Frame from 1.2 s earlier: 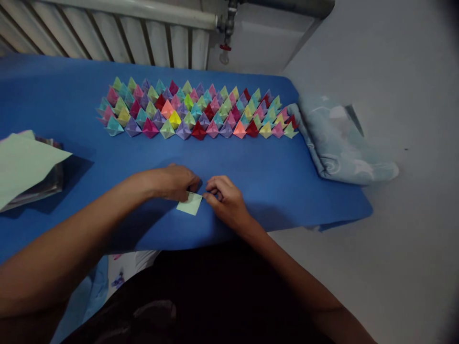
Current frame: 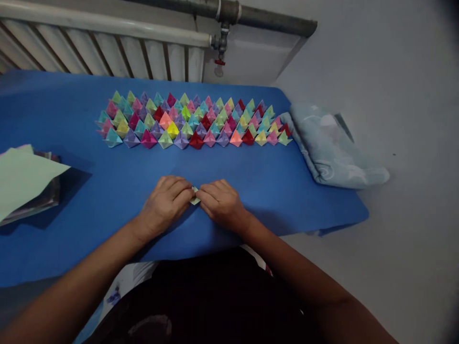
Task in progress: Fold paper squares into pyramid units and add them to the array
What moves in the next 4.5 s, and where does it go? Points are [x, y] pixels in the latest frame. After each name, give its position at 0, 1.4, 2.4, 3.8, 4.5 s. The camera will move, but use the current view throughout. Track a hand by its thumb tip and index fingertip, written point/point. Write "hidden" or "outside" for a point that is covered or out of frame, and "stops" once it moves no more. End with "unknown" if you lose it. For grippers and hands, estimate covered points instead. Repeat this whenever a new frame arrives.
small light green folded origami paper: [195, 197] [192, 200] [193, 202] [198, 204] [191, 179]
left hand: [191, 195]/[193, 198] [187, 200]/[182, 204] [186, 204]/[188, 203] [192, 204]/[195, 207] [187, 180]/[191, 183]
right hand: [198, 197]/[194, 201] [201, 201]/[202, 205] [201, 202]/[199, 205] [205, 201]/[202, 201] [195, 156]/[196, 157]

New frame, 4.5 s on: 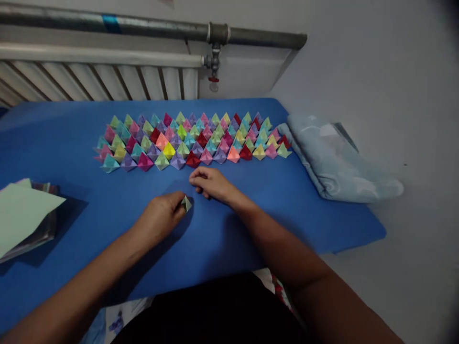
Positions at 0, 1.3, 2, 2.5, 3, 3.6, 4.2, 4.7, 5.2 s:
small light green folded origami paper: [187, 204] [188, 178] [187, 175] [185, 177] [187, 183] [188, 188] [185, 183] [183, 204] [185, 230]
left hand: [183, 206]/[187, 208] [184, 174]/[183, 174] [190, 181]/[185, 175] [189, 185]/[182, 192] [192, 187]/[189, 195] [195, 193]/[189, 201] [190, 185]/[186, 192] [187, 201]/[176, 207] [182, 229]/[175, 232]
right hand: [190, 180]/[191, 181] [193, 177]/[185, 177] [188, 173]/[193, 180] [186, 174]/[190, 181] [184, 175]/[191, 184] [183, 178]/[191, 186] [186, 180]/[192, 185] [190, 201]/[187, 199] [194, 231]/[186, 230]

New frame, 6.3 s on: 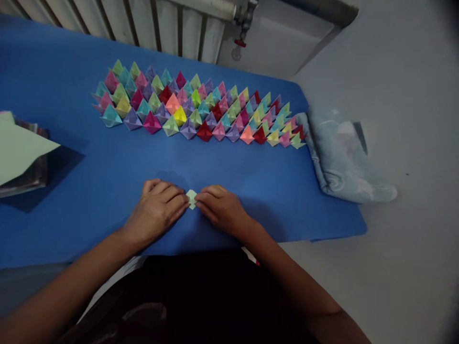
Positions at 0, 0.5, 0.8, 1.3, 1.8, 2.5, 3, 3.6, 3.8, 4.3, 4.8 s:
small light green folded origami paper: [191, 199] [192, 198] [192, 199] [192, 199] [193, 198] [191, 199] [191, 200] [195, 196] [203, 192] [200, 194] [196, 201]
left hand: [189, 201]/[188, 200] [189, 198]/[187, 200] [188, 193]/[182, 201] [188, 195]/[185, 198] [180, 208]/[193, 198] [172, 217]/[188, 203] [189, 191]/[195, 190] [196, 198]/[188, 193] [204, 197]/[192, 192] [197, 193]/[195, 196] [189, 207]/[197, 201]
right hand: [197, 203]/[193, 201] [198, 196]/[197, 199] [198, 194]/[199, 199] [197, 192]/[199, 197] [198, 193]/[202, 198] [198, 193]/[202, 197] [199, 195]/[202, 196] [209, 194]/[209, 191] [203, 199]/[204, 197] [203, 196]/[199, 195] [201, 207]/[197, 201]

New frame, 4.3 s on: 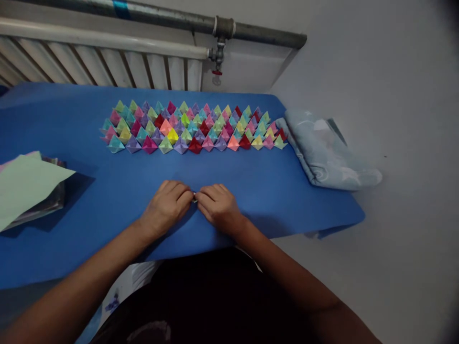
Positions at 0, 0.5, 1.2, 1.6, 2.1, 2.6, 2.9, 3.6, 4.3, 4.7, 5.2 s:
small light green folded origami paper: [194, 198] [193, 205] [194, 202] [194, 202] [193, 201] [193, 202] [192, 203] [192, 201] [197, 199] [196, 152] [194, 159]
left hand: [191, 197]/[190, 201] [186, 211]/[193, 205] [190, 202]/[188, 207] [189, 199]/[187, 206] [188, 207]/[196, 205] [179, 215]/[194, 207] [177, 217]/[190, 207] [178, 216]/[189, 207] [194, 202]/[192, 202] [197, 154]/[192, 155] [194, 157]/[193, 158]
right hand: [197, 199]/[195, 200] [198, 211]/[194, 207] [198, 203]/[198, 206] [199, 200]/[200, 205] [198, 200]/[201, 205] [202, 201]/[203, 204] [202, 202]/[203, 204] [199, 202]/[202, 201] [201, 203]/[198, 196] [197, 156]/[197, 156] [195, 159]/[198, 162]

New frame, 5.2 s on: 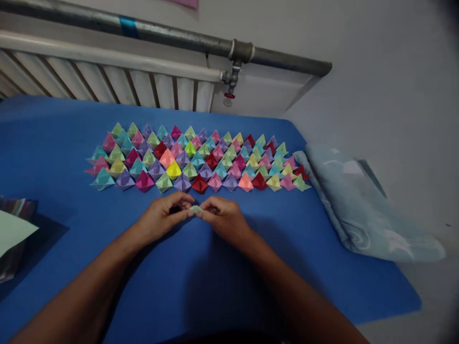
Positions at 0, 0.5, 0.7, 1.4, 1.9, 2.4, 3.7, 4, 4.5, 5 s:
small light green folded origami paper: [195, 209] [195, 212] [194, 212] [194, 216] [192, 219] [192, 215] [195, 222] [194, 224] [193, 227] [185, 211]
left hand: [195, 210]/[194, 206] [192, 215]/[191, 213] [187, 209]/[187, 207] [190, 214]/[193, 217] [190, 215]/[191, 218] [187, 211]/[187, 208] [194, 220]/[199, 216] [190, 219]/[199, 217] [194, 219]/[195, 218] [184, 207]/[185, 202]
right hand: [197, 210]/[200, 214] [200, 215]/[202, 219] [198, 216]/[197, 217] [198, 215]/[194, 212] [196, 218]/[193, 219] [202, 218]/[201, 222] [200, 217]/[197, 218] [200, 216]/[198, 222] [198, 217]/[196, 223] [193, 220]/[196, 213]

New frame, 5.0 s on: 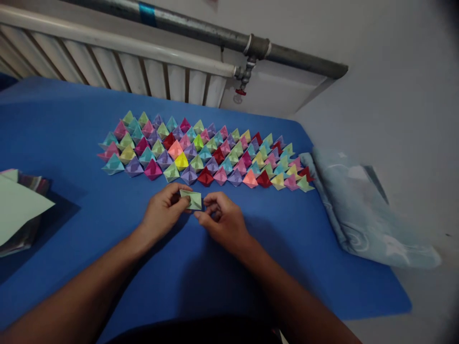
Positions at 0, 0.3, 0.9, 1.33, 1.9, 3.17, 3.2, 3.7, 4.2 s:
small light green folded origami paper: [191, 201] [194, 200] [195, 215] [195, 206] [196, 212] [196, 213] [197, 213] [195, 215] [194, 216]
left hand: [191, 197]/[192, 192] [196, 202]/[194, 194] [195, 210]/[200, 208] [192, 200]/[195, 202] [193, 204]/[196, 204] [195, 207]/[195, 209] [194, 207]/[195, 209] [186, 213]/[189, 214] unknown
right hand: [199, 210]/[202, 204] [207, 204]/[203, 206] [206, 207]/[199, 210] [202, 207]/[199, 202] [205, 207]/[197, 208] [202, 205]/[200, 212] [202, 206]/[201, 212] [209, 210]/[202, 215] [205, 220]/[199, 222]

